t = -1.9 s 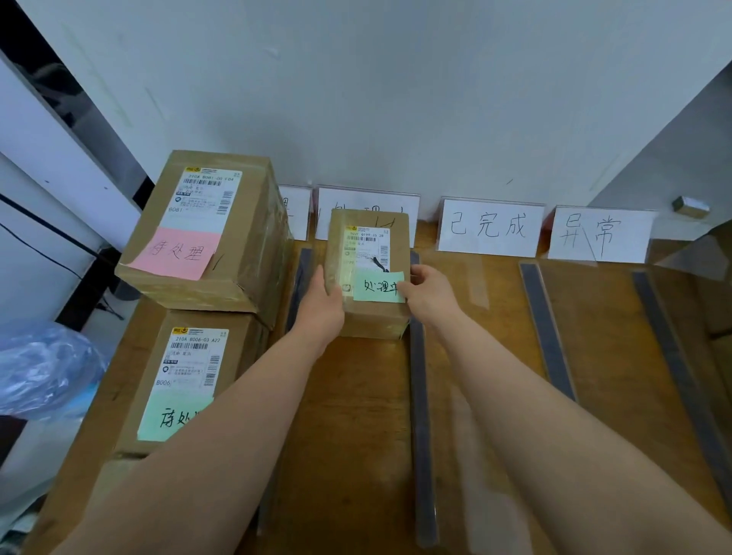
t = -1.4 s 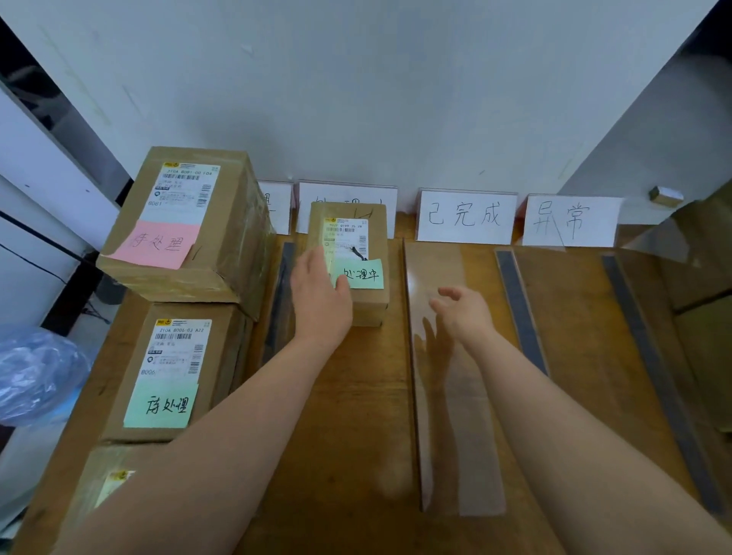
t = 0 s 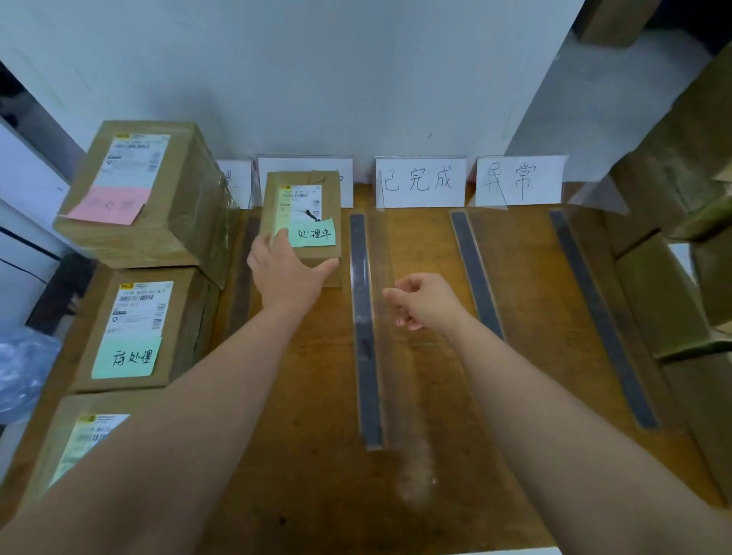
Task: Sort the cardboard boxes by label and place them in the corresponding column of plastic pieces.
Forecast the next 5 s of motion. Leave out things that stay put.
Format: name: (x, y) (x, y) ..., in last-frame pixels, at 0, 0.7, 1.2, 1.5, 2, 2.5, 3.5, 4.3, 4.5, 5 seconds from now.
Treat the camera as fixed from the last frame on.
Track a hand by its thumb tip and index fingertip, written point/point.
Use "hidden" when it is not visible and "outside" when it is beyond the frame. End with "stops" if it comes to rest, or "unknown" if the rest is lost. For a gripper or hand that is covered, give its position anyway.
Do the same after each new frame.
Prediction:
small cardboard box with green note and black pen mark: (302, 225) (307, 216) (315, 226) stops
clear plastic divider with dark strip: (240, 298) (240, 298) (240, 298) (240, 298) (240, 298) (225, 336) (200, 344) (142, 378) stops
left hand: (335, 254)/(283, 229) (345, 237)/(281, 213) (356, 246)/(284, 216) (350, 247)/(285, 216) (295, 286)/(245, 255) (228, 317)/(231, 310) (246, 311)/(232, 305) (242, 292)/(217, 270) (252, 260)/(229, 236) (441, 280)/(421, 225)
right hand: (385, 289)/(390, 291) (379, 264)/(379, 260) (382, 260)/(381, 256) (383, 260)/(383, 255) (387, 256)/(392, 245) (328, 266)/(339, 249) (321, 266)/(332, 246) (321, 264)/(332, 242) (326, 258)/(336, 231) (505, 310)/(520, 272)

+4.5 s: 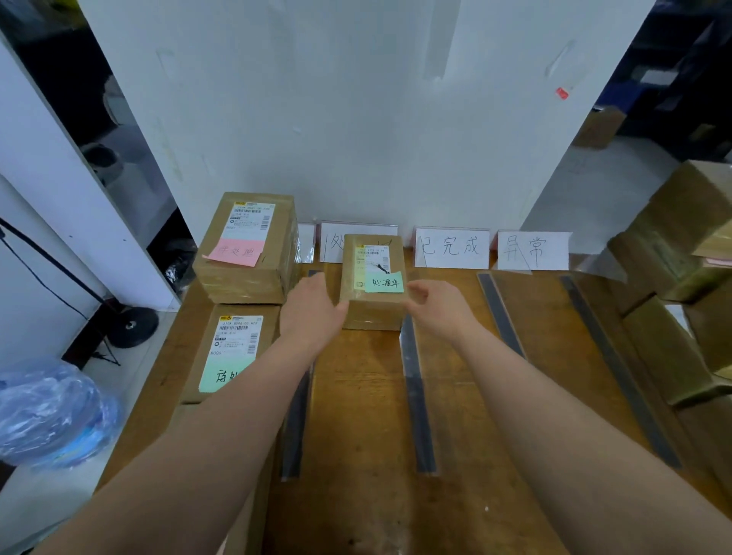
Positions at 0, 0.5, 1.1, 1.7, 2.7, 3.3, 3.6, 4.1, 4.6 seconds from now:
left hand: (348, 297)/(327, 279) (510, 310)/(490, 273) outside outside outside outside outside outside outside
right hand: (403, 299)/(407, 279) (554, 337)/(560, 312) outside outside outside outside outside outside outside

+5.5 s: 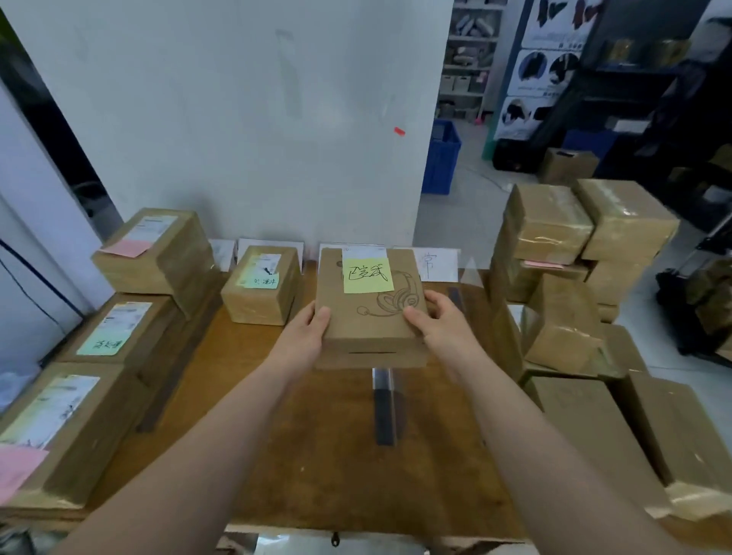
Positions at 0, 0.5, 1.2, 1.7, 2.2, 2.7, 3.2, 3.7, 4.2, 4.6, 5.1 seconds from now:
cardboard box with headphone drawing and yellow note: (371, 306) (341, 289) stops
small narrow cardboard box with green note: (563, 322) (563, 322) (563, 322) (563, 322) (563, 322) (563, 322) (563, 322) (565, 309) (600, 343) (634, 372) (552, 347)
left hand: (326, 301)/(332, 299) (316, 289)/(311, 280) (325, 291)/(314, 279) (324, 297)/(308, 285) (342, 270)/(342, 254) (426, 304)/(431, 277) (586, 360)/(566, 322) (615, 343)/(570, 300) (591, 331)/(598, 330) (630, 364)/(611, 361) (575, 352)/(534, 348)
right hand: (405, 306)/(417, 288) (363, 284)/(378, 278) (359, 286)/(378, 280) (358, 289)/(374, 283) (368, 274)/(374, 265) (472, 322)/(496, 302) (645, 396)/(652, 377) (663, 418)/(654, 419) (692, 370)/(668, 375) (706, 380)/(693, 376) (622, 344)/(600, 338)

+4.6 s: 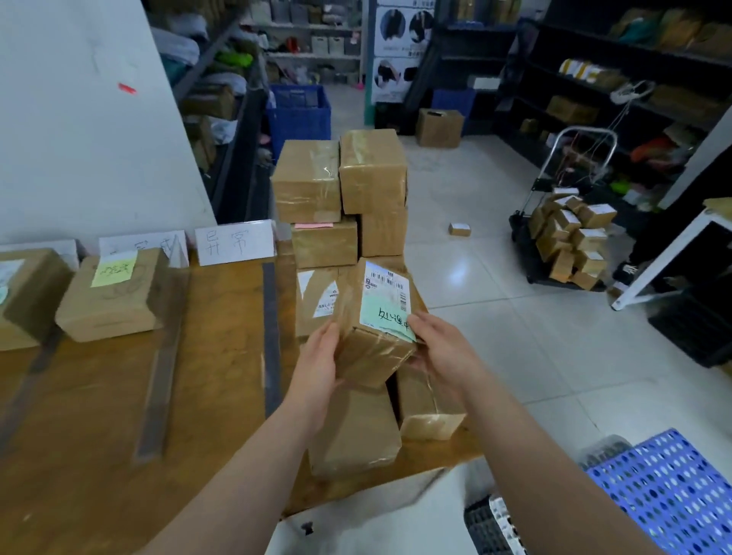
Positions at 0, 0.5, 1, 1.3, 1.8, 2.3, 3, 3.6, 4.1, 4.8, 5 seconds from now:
small narrow cardboard box with green note: (375, 320) (285, 313) (55, 319) outside outside outside outside outside stops
long cardboard box with handwritten number and green note: (355, 433) (355, 433) (355, 433) (355, 433) (355, 433) (355, 433) (355, 433) (355, 433) (355, 433) (350, 401) (352, 397)
left hand: (336, 318)/(340, 316) (257, 320)/(245, 320) outside outside outside outside outside outside (126, 430)/(156, 381) (312, 448)/(309, 406) (322, 445)/(309, 398)
right hand: (407, 318)/(396, 316) (302, 301)/(291, 298) (15, 320)/(42, 294) outside outside outside outside outside/(17, 338) (228, 452)/(264, 418) (381, 446)/(404, 429) (386, 440)/(403, 432)

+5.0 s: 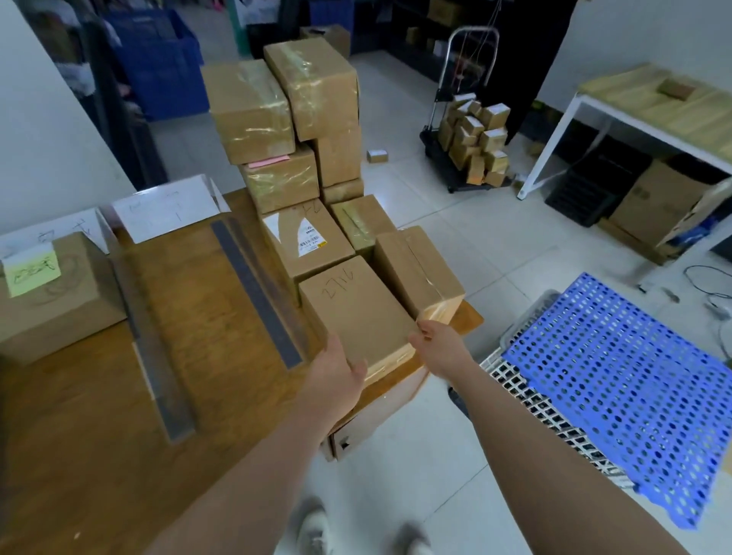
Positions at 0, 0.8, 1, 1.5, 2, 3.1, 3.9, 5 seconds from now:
long cardboard box with handwritten number and green note: (358, 318) (392, 376) (402, 373) (390, 375) (397, 365) (128, 383) (89, 394) (90, 380)
left hand: (361, 356)/(331, 325) (454, 398)/(365, 396) (468, 395)/(371, 394) (407, 398)/(391, 398) (409, 392)/(368, 389) outside/(32, 482) outside outside
right hand: (411, 334)/(419, 326) (458, 393)/(453, 385) (465, 394)/(459, 381) (451, 373)/(438, 364) (456, 388)/(452, 366) (128, 423)/(146, 366) (66, 410)/(81, 386) (64, 384)/(85, 353)

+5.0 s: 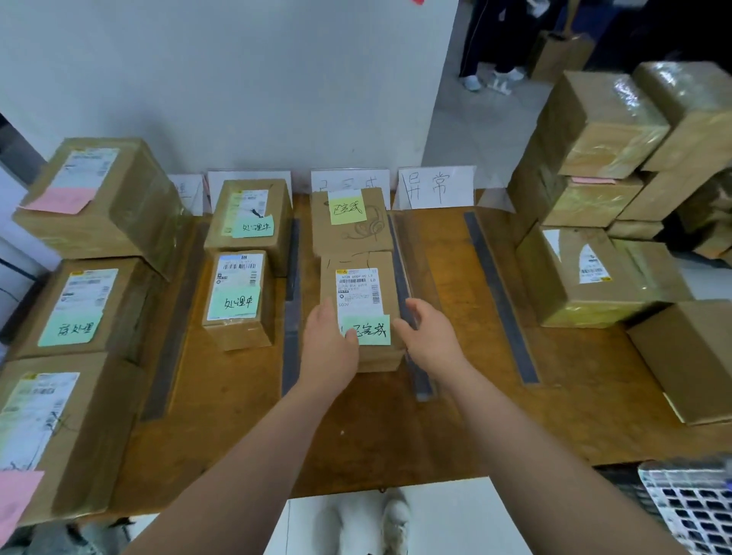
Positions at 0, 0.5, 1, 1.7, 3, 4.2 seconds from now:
long cardboard box with handwritten number and green note: (360, 310) (343, 310) stops
taped cardboard box with green 异常 note: (689, 358) (689, 358) (689, 358) (680, 359) (706, 393) (483, 209)
left hand: (350, 326)/(341, 304) (489, 345)/(481, 313) outside/(710, 357) outside/(694, 362) outside (497, 197)/(496, 204)
right hand: (398, 317)/(406, 297) (561, 361)/(572, 334) outside outside outside (537, 196)/(532, 193)

